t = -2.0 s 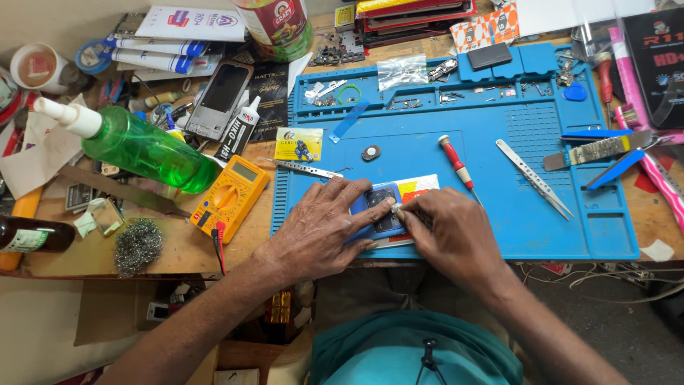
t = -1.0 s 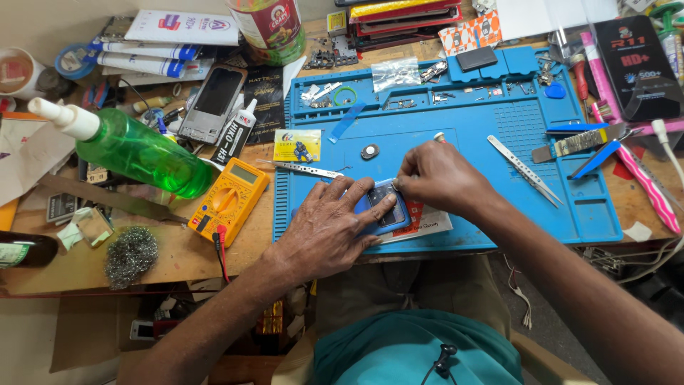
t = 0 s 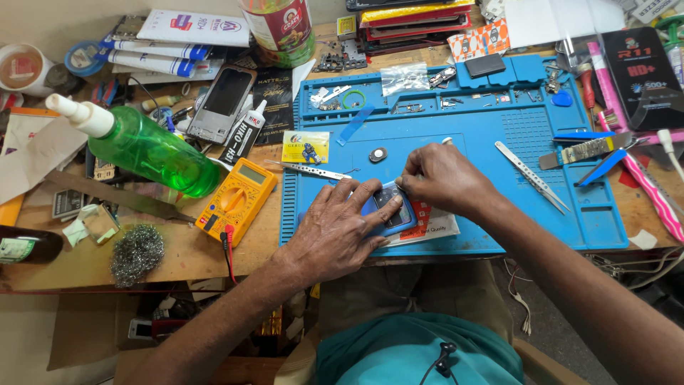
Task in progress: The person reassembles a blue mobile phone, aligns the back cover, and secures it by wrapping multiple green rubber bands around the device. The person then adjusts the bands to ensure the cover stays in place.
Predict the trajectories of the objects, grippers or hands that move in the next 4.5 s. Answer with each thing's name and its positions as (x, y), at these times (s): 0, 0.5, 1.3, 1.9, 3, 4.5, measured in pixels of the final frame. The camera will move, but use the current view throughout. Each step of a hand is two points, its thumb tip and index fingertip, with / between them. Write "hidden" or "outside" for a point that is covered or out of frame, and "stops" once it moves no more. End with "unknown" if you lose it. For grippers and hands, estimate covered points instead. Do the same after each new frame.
blue mobile phone: (386, 211) (384, 210) (383, 209) (382, 209) (397, 185) (383, 206)
small crumpled grey cloth: (400, 182) hidden hidden (429, 208) (434, 192) hidden
left hand: (379, 244)/(398, 200) (380, 243)/(399, 199) (378, 240)/(396, 198) (375, 241)/(387, 186) (430, 201)/(384, 153) (374, 177)/(378, 171)
right hand: (405, 185)/(411, 189) (412, 194)/(418, 199) (400, 175)/(406, 178) (431, 212)/(436, 207) (446, 185)/(445, 164) (410, 182)/(405, 163)

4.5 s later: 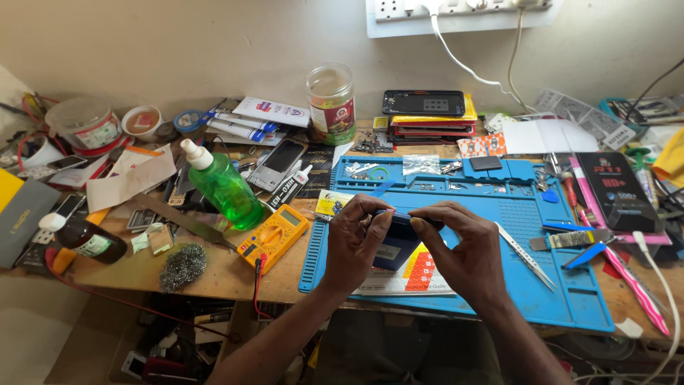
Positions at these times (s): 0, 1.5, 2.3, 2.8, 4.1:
blue mobile phone: (393, 240) (406, 252) (405, 246) (406, 244) (367, 226)
left hand: (389, 214)/(392, 212) (363, 245)/(372, 237) (363, 240)/(363, 221) (369, 240)/(368, 222) (357, 228)/(353, 216)
right hand: (415, 225)/(413, 211) (391, 236)/(379, 224) (382, 263)/(376, 249) (385, 266)/(379, 253) (384, 233)/(381, 211)

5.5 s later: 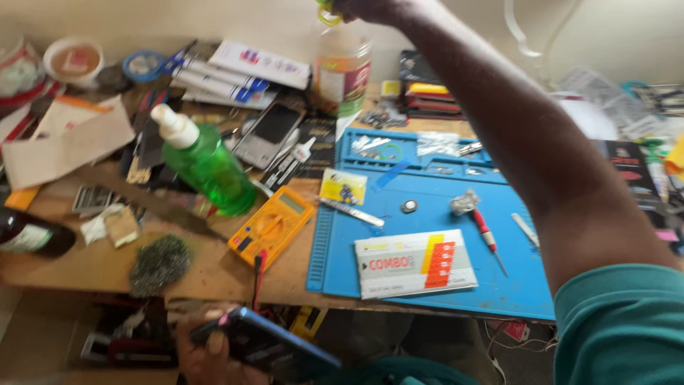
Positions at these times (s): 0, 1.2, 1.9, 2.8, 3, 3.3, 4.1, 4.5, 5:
blue mobile phone: (267, 344) (434, 239) (435, 247) (399, 209) (407, 224) (396, 210) (357, 211) (432, 265) (459, 256)
green rubber band: hidden (517, 208) (461, 211) (396, 208) (405, 222) (397, 217) (437, 305) (445, 272) (474, 263)
left hand: (216, 329)/(212, 314) (435, 216)/(428, 202) (445, 225)/(446, 201) (370, 163)/(372, 153) (385, 178)/(384, 160) (390, 178)/(371, 158) (330, 200)/(338, 176) (437, 283)/(428, 242) (454, 272)/(452, 238)

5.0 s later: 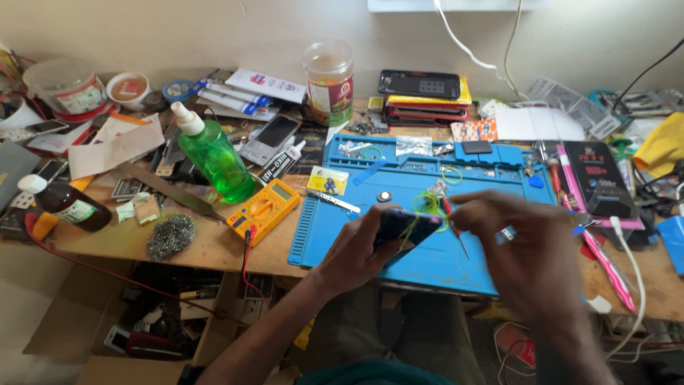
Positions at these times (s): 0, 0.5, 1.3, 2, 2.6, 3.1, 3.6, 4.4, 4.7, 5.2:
blue mobile phone: (406, 228) (373, 218) (374, 217) (409, 213) (403, 222) (355, 211) (345, 217) (371, 225) (399, 257) (398, 219)
small crumpled grey cloth: (439, 187) (439, 187) (439, 187) (439, 187) (439, 187) (439, 187) (439, 187) (452, 215) (455, 202) (436, 190)
green rubber band: (410, 227) (372, 217) (373, 218) (406, 211) (405, 221) (352, 211) (344, 218) (370, 222) (398, 250) (395, 216)
green rubber band: hidden hidden hidden hidden hidden hidden (447, 207) (472, 208) (473, 202) (486, 205)
left hand: (403, 242)/(398, 212) (344, 196)/(361, 177) (347, 200)/(350, 181) (374, 184)/(376, 171) (397, 206)/(402, 196) (315, 172)/(321, 172) (351, 171)/(353, 167) (389, 164)/(399, 170) (434, 200)/(445, 203) (418, 167)/(427, 173)
right hand: (460, 216)/(446, 208) (442, 246)/(451, 233) (417, 255)/(436, 236) (426, 251)/(421, 233) (426, 203)/(422, 190) (450, 197)/(449, 184) (449, 203)/(448, 195) (468, 204)/(467, 185) (469, 196)/(468, 182) (483, 200)/(484, 185)

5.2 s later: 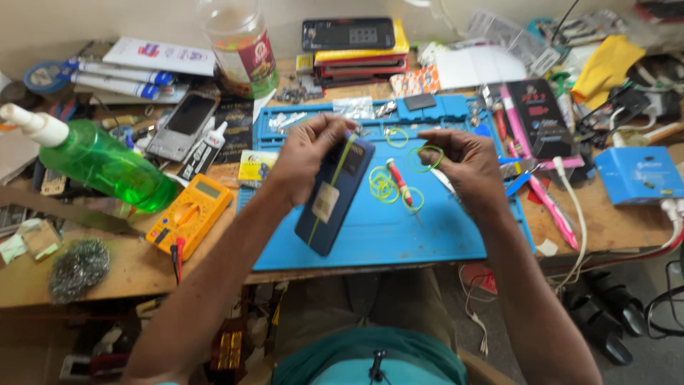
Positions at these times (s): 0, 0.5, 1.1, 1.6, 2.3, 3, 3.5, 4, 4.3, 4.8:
blue mobile phone: (335, 194) (369, 223) (369, 223) (352, 197) (333, 187) (322, 180) (241, 151) (245, 171) (281, 191) (329, 213)
small crumpled grey cloth: (371, 149) (353, 139) stops
green rubber band: (331, 190) (363, 219) (365, 219) (346, 198) (331, 190) (322, 178) (239, 154) (239, 176) (270, 193) (322, 229)
green rubber band: (425, 158) (403, 142) (396, 151) (369, 160) (354, 188) (339, 177) (329, 212) (347, 235) (324, 227) (361, 199)
left hand: (346, 130)/(358, 135) (384, 152)/(400, 152) (375, 162)/(385, 157) (334, 156)/(342, 149) (345, 159)/(332, 151) (333, 180)/(321, 163) (238, 142)/(238, 138) (231, 170)/(248, 165) (296, 204)/(285, 179) (346, 234)/(335, 207)
right hand: (421, 155)/(421, 136) (422, 136)/(425, 123) (416, 159)/(414, 142) (376, 179)/(379, 132) (358, 207)/(356, 181) (341, 223)/(342, 203) (399, 290)/(404, 270) (480, 254)/(423, 233) (455, 219)/(344, 219) (517, 181)/(364, 194)

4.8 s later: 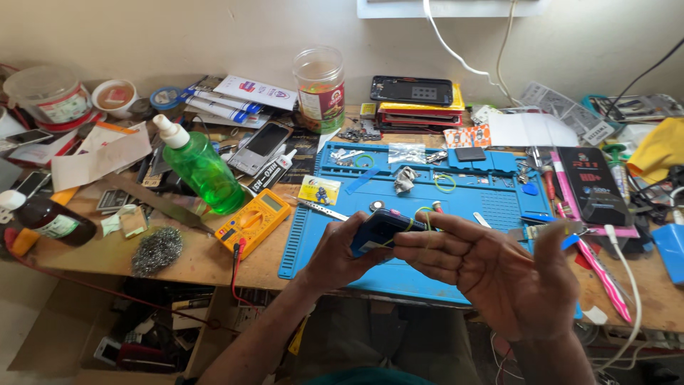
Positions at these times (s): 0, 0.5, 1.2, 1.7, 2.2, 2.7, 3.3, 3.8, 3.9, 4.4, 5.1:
blue mobile phone: (383, 232) (389, 158) (391, 147) (395, 150) (402, 147) (387, 128) (365, 174) (403, 211) (386, 176) (374, 164) (385, 184)
green rubber band: (374, 245) (388, 158) (390, 147) (394, 150) (404, 147) (388, 129) (368, 174) (390, 220) (374, 182) (365, 168) (374, 184)
green rubber band: (417, 220) (398, 157) (400, 147) (404, 150) (412, 146) (397, 126) (374, 173) (399, 220) (382, 182) (372, 167) (382, 184)
green rubber band: (455, 241) (455, 241) (455, 241) (455, 241) (455, 241) (455, 241) (465, 253) (474, 227) (472, 221) (464, 190) hidden
green rubber band: hidden hidden hidden hidden hidden hidden hidden hidden hidden (430, 229) (418, 124)
left hand: (395, 254)/(389, 228) (391, 154)/(393, 152) (375, 143)/(383, 140) (377, 145)/(388, 147) (385, 147)/(394, 143) (376, 145)/(379, 131) (349, 160)/(369, 150) (395, 183)/(391, 176) (376, 156)/(369, 146) (367, 138)/(360, 130) (393, 156)/(392, 139)
right hand: (565, 216)/(422, 215) (440, 146)/(431, 143) (409, 159)/(405, 162) (414, 155)/(414, 169) (418, 154)/(411, 161) (452, 154)/(450, 156) (472, 253)/(473, 248) (473, 220)/(475, 205) (466, 211)/(468, 195) (432, 230)/(437, 223) (426, 134)/(425, 119)

